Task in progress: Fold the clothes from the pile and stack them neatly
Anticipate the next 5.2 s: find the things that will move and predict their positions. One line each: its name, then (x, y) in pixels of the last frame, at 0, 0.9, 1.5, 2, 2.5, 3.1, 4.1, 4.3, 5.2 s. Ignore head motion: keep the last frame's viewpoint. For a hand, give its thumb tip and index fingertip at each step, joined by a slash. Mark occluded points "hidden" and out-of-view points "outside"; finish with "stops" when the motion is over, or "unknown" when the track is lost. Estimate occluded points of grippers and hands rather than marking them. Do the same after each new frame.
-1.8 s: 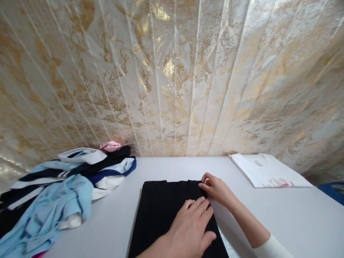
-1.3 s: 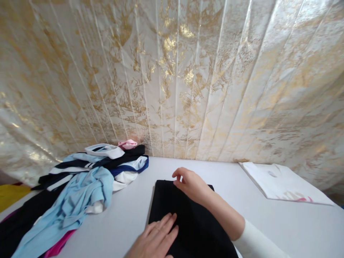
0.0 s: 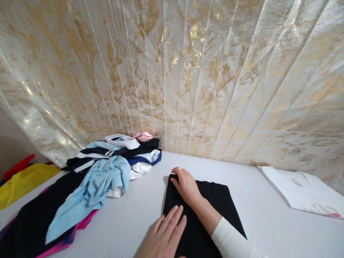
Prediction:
left hand: (182, 247)/(188, 218) outside/(176, 248) (158, 247)/(173, 222) (192, 257)/(190, 212) (176, 236)/(181, 243) (176, 248)/outside (144, 252)/outside (128, 254)/outside outside/(242, 230)
right hand: (175, 178)/(172, 175) (175, 178)/(172, 175) (206, 253)/(198, 220) (231, 247)/(220, 219) (229, 247)/(220, 223) (229, 247)/(220, 223) (228, 248)/(219, 224) (228, 248)/(219, 224) (229, 189)/(226, 186)

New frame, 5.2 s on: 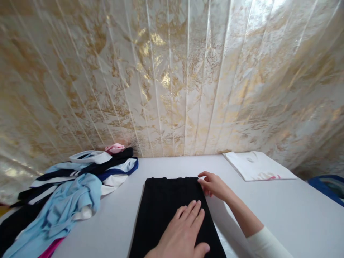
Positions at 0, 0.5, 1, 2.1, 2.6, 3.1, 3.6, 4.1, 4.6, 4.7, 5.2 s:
left hand: (210, 248)/(207, 211) (206, 249)/(212, 221) (207, 245)/(207, 222) (151, 216)/(152, 197) (139, 225)/(145, 209) (139, 225)/(145, 212) (140, 232)/(149, 214) (126, 228)/(133, 222) (131, 251)/(134, 239) (129, 253)/(134, 240) (151, 243)/(159, 214)
right hand: (199, 180)/(197, 178) (198, 180)/(194, 176) (190, 187)/(183, 180) (179, 212)/(178, 193) unknown

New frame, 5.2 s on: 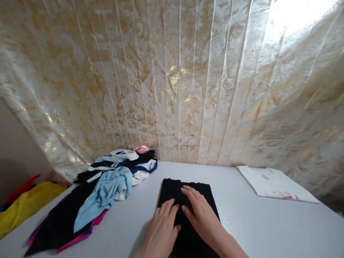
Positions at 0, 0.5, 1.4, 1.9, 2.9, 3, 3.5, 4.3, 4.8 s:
left hand: (170, 225)/(176, 206) (176, 228)/(176, 204) (163, 213)/(165, 196) (152, 221)/(168, 201) (217, 238)/(218, 220) (220, 241)/(219, 218) (220, 244)/(219, 220) (215, 227)/(218, 207) (216, 232)/(219, 207)
right hand: (185, 206)/(180, 192) (164, 178)/(166, 181) (164, 181)/(165, 181) (166, 183)/(164, 179) (215, 186)/(215, 191) (213, 186)/(214, 194) (210, 188)/(211, 191) (222, 224)/(226, 232) (223, 220)/(224, 228)

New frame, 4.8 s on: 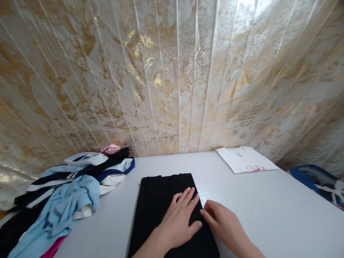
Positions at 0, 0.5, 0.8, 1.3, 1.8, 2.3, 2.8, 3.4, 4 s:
left hand: (199, 225)/(201, 197) (206, 221)/(202, 194) (200, 217)/(202, 195) (163, 232)/(167, 207) (161, 233)/(161, 206) (143, 237)/(140, 215) (138, 243)/(135, 255) (139, 248)/outside (160, 228)/(161, 203)
right hand: (205, 210)/(207, 217) (209, 205)/(210, 213) (210, 205)/(209, 209) (184, 224)/(182, 202) (183, 225)/(182, 201) (183, 225)/(182, 201) (183, 225)/(183, 202) (184, 224)/(183, 202) (145, 179)/(147, 179)

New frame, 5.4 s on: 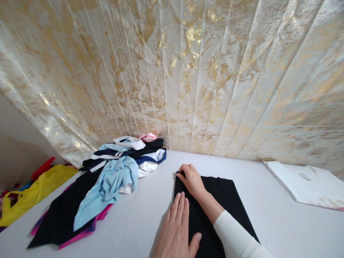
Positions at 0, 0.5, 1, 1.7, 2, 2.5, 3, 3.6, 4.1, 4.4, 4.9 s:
black T-shirt: (210, 215) (206, 213) (206, 213) (206, 213) (206, 213) (205, 212) (212, 222) (341, 175) (321, 194) (337, 195) (334, 190)
left hand: (194, 233)/(189, 200) (192, 232)/(186, 200) (201, 218)/(192, 192) (199, 201)/(195, 182) (197, 194)/(191, 177) (178, 203)/(175, 200) (190, 212)/(185, 198) (311, 170)/(295, 152) (309, 205)/(294, 182) (319, 200)/(302, 176) (326, 199)/(303, 176)
right hand: (179, 173)/(179, 174) (187, 172)/(185, 169) (250, 189)/(247, 192) (231, 201)/(226, 185) (213, 206)/(219, 188) (248, 215)/(248, 214) (251, 218)/(244, 198) outside/(343, 158) outside/(341, 186) outside outside

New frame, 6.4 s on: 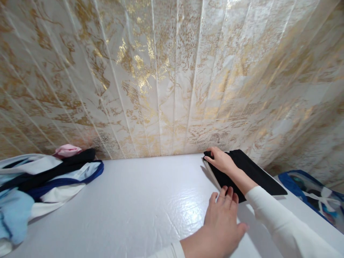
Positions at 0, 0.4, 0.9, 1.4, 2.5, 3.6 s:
left hand: (251, 221)/(236, 194) (249, 221)/(236, 195) (248, 219)/(233, 193) (240, 211)/(233, 186) (227, 196)/(234, 196) (241, 224)/(236, 208)
right hand: (207, 158)/(207, 153) (208, 148)/(209, 149) (238, 164)/(236, 160) (248, 170)/(247, 166) (264, 177)/(265, 172) (219, 162)/(227, 158)

